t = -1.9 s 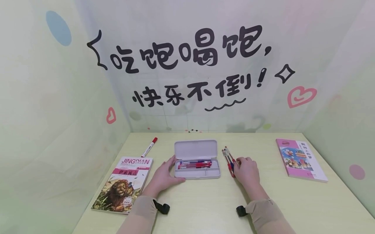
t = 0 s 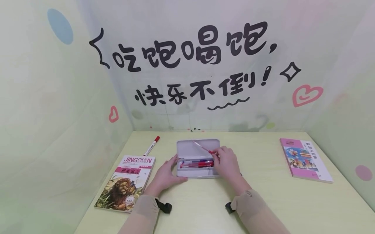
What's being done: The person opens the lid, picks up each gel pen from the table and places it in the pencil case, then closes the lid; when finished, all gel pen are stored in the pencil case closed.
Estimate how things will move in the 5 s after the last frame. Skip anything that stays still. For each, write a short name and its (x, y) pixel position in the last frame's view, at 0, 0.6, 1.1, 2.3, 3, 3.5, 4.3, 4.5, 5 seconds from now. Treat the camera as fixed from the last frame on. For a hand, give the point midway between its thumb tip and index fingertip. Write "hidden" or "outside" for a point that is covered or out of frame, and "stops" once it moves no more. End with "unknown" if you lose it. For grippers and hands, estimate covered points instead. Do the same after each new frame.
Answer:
red gel pen: (206, 150) (195, 160) (195, 161) hidden hidden hidden hidden hidden hidden
blue gel pen: (232, 161) (232, 161) (232, 161) (231, 158) (235, 158) (236, 158) (217, 150) (205, 154) (194, 164)
right hand: (214, 155) (204, 161) (203, 162) (235, 162) (241, 165) (242, 165) (224, 155) (213, 158) (202, 164)

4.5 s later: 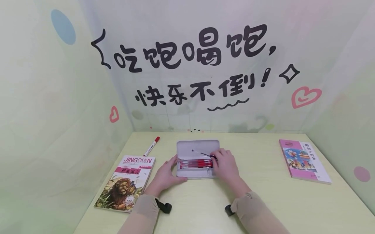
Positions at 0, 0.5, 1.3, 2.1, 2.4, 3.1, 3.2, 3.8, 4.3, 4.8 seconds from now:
blue gel pen: (204, 154) (194, 164) stops
red gel pen: (230, 163) (230, 163) (230, 163) (229, 160) (229, 161) (231, 159) (233, 155) (212, 151) (193, 160) (193, 161)
right hand: (213, 158) (201, 164) (204, 161) (232, 162) (233, 165) (236, 166) (237, 164) (218, 157) (204, 162) (201, 163)

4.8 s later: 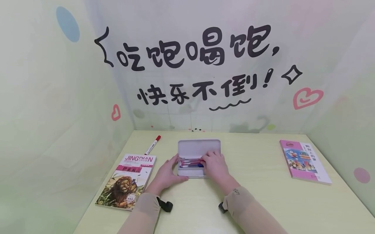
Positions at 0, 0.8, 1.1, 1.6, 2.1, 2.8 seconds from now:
gray pencil case lid: (199, 148) (199, 149) (199, 149) (200, 150) (199, 157) (200, 165)
right hand: (202, 163) (217, 136) (217, 136) (217, 140) (217, 155) (217, 173)

